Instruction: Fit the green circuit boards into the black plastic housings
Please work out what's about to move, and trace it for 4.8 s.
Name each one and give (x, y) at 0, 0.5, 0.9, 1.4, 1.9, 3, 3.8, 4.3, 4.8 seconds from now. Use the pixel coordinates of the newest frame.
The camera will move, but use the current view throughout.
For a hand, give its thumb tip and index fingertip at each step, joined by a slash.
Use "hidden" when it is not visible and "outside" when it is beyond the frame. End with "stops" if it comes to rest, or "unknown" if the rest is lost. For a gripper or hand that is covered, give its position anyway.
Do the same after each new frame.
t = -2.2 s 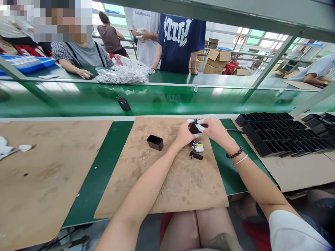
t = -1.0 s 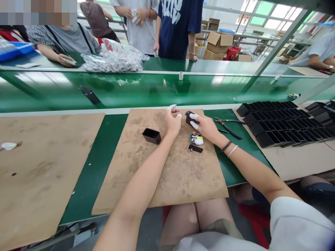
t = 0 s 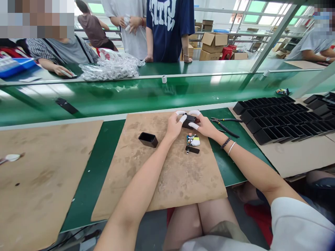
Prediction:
black housing with fitted board: (189, 121) (184, 124) (188, 124) (190, 118) (185, 118) (192, 125) (191, 91) (164, 104) (164, 104)
green circuit board with black cover: (283, 92) (283, 92) (283, 92) (283, 92) (283, 92) (283, 92) (283, 92) (237, 90) (222, 89)
left hand: (185, 116)/(186, 114) (189, 117)/(187, 115) (190, 118)/(188, 116) (179, 110)/(179, 109) (195, 122)/(188, 109) (194, 133)/(195, 120) (189, 122)/(185, 110) (190, 124)/(191, 118) (190, 125)/(190, 118)
right hand: (190, 124)/(187, 114) (189, 124)/(184, 118) (188, 124)/(185, 120) (189, 122)/(189, 117) (191, 117)/(187, 115) (199, 117)/(205, 116) (189, 103)/(192, 94) (226, 93)/(231, 91) (220, 96)/(225, 91)

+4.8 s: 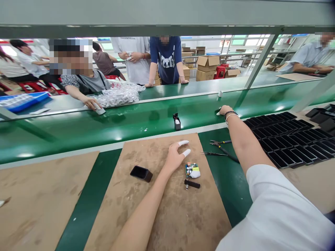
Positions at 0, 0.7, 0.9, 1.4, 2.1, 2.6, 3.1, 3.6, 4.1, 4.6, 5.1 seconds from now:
black plastic housing: (141, 174) (141, 174) (152, 169) (175, 158) (178, 160) (175, 155) (178, 162) stops
green circuit board with black cover: (218, 112) (192, 168) (194, 184) (207, 188) (182, 168) (190, 155) (185, 166) stops
left hand: (188, 151)/(189, 143) (185, 150)/(186, 140) (159, 166)/(145, 149) (184, 165)/(176, 152) (191, 169)/(181, 149) (180, 160)/(172, 153) (183, 174)/(178, 146) (189, 168)/(182, 148) (190, 169)/(183, 150) (191, 170)/(184, 150) (188, 168)/(184, 151)
right hand: (217, 115)/(222, 109) (194, 147)/(190, 141) (196, 152)/(191, 149) (196, 154)/(192, 149) (188, 161)/(189, 146) (196, 146)/(194, 142) (188, 161)/(189, 148) (186, 171)/(184, 155) (187, 179)/(186, 157) (187, 177)/(185, 157) (186, 176)/(184, 157)

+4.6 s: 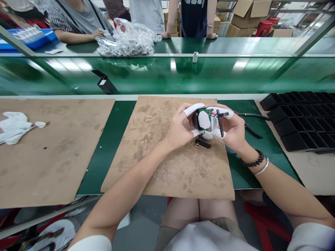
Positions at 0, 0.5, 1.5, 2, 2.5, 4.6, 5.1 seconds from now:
green circuit board with black cover: (205, 120) (205, 120) (204, 120) (203, 120) (202, 119) (206, 112) (214, 110)
left hand: (207, 129)/(205, 107) (204, 128)/(205, 107) (205, 129)/(206, 108) (207, 130)/(205, 108) (204, 129)/(203, 109) (206, 127)/(201, 108) (205, 129)/(198, 105)
right hand: (204, 132)/(207, 112) (203, 132)/(205, 113) (204, 131)/(206, 114) (203, 130)/(204, 114) (201, 129)/(203, 115) (204, 119)/(206, 110) (208, 121)/(211, 110)

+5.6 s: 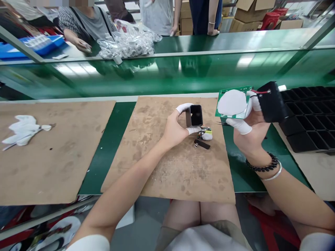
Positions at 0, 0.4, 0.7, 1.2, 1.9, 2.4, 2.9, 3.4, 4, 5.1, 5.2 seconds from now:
black plastic housing: (194, 116) (194, 119) (193, 120) (194, 120) (193, 120) (193, 120) (194, 121) (195, 120) (195, 122) (201, 115) (211, 94)
green circuit board with black cover: (233, 103) (208, 120) (205, 123) (205, 122) (204, 122) (203, 122) (202, 124) (198, 114) (203, 118) (208, 109) (218, 87)
left hand: (200, 127)/(192, 106) (201, 129)/(196, 108) (195, 129)/(197, 108) (198, 130)/(197, 109) (200, 130)/(198, 110) (198, 128)/(199, 110) (200, 127)/(198, 109) (204, 130)/(196, 113) (192, 126)/(194, 111) (199, 124)/(194, 106) (196, 119)/(188, 101)
right hand: (222, 122)/(235, 100) (209, 130)/(214, 112) (207, 132)/(211, 115) (207, 133)/(212, 114) (204, 133)/(209, 117) (207, 130)/(207, 117) (206, 130)/(204, 117) (199, 133)/(211, 89) (210, 113)/(207, 106) (204, 113)/(214, 107) (207, 104)/(214, 98)

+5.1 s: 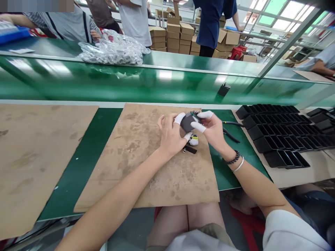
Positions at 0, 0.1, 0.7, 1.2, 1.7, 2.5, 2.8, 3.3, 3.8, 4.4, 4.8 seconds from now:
black plastic housing: (189, 122) (197, 105) (187, 119) (187, 118) (181, 120) (179, 121) (178, 115) (191, 105) (183, 93) (176, 94) (176, 94)
green circuit board with black cover: (195, 117) (202, 100) hidden hidden hidden (186, 121) (184, 112) (194, 98) (188, 95) (177, 90) (177, 90)
left hand: (186, 131)/(183, 114) (184, 126)/(177, 110) (169, 119)/(166, 112) (172, 120)/(170, 113) (190, 126)/(179, 108) (175, 113)/(181, 119) (174, 116)/(179, 115) (187, 130)/(184, 114) (185, 127)/(187, 118) (189, 136)/(188, 125) (182, 126)/(180, 118)
right hand: (191, 120)/(199, 115) (194, 113)/(199, 108) (187, 123)/(185, 116) (188, 123)/(186, 116) (189, 118)/(186, 120) (196, 122)/(200, 122) (195, 121)/(193, 120) (193, 100)/(194, 97) (190, 96)/(198, 81) (201, 139)/(185, 123) (203, 141)/(184, 133)

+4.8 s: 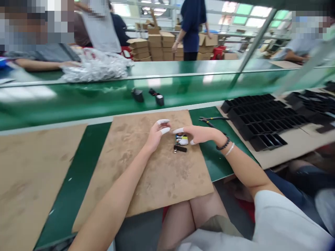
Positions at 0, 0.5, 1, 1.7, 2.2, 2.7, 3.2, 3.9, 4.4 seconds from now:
green circuit board with black cover: (182, 140) (182, 140) (182, 140) (182, 140) (182, 140) (185, 139) (187, 128) (177, 118) (167, 126)
black plastic housing: hidden (264, 144) (206, 117) (169, 125) (162, 127) (166, 134) (165, 134) (169, 131) (162, 127)
black plastic housing: hidden hidden (199, 122) (163, 117) stops
black plastic housing: hidden hidden (193, 127) (153, 119) stops
left hand: (169, 129)/(167, 121) (172, 131)/(170, 124) (154, 119)/(152, 115) (175, 129)/(167, 116) (162, 131)/(163, 121) (160, 141)/(173, 126) (171, 140)/(171, 133) (177, 139)/(171, 124) (167, 133)/(166, 115)
right hand: (192, 139)/(173, 134) (268, 137)/(270, 129) (208, 127)/(209, 113) (165, 109)/(172, 116) (181, 126)/(175, 124) (192, 134)/(185, 135) (191, 137)/(182, 128) (173, 128)/(176, 115) (167, 134)/(164, 119)

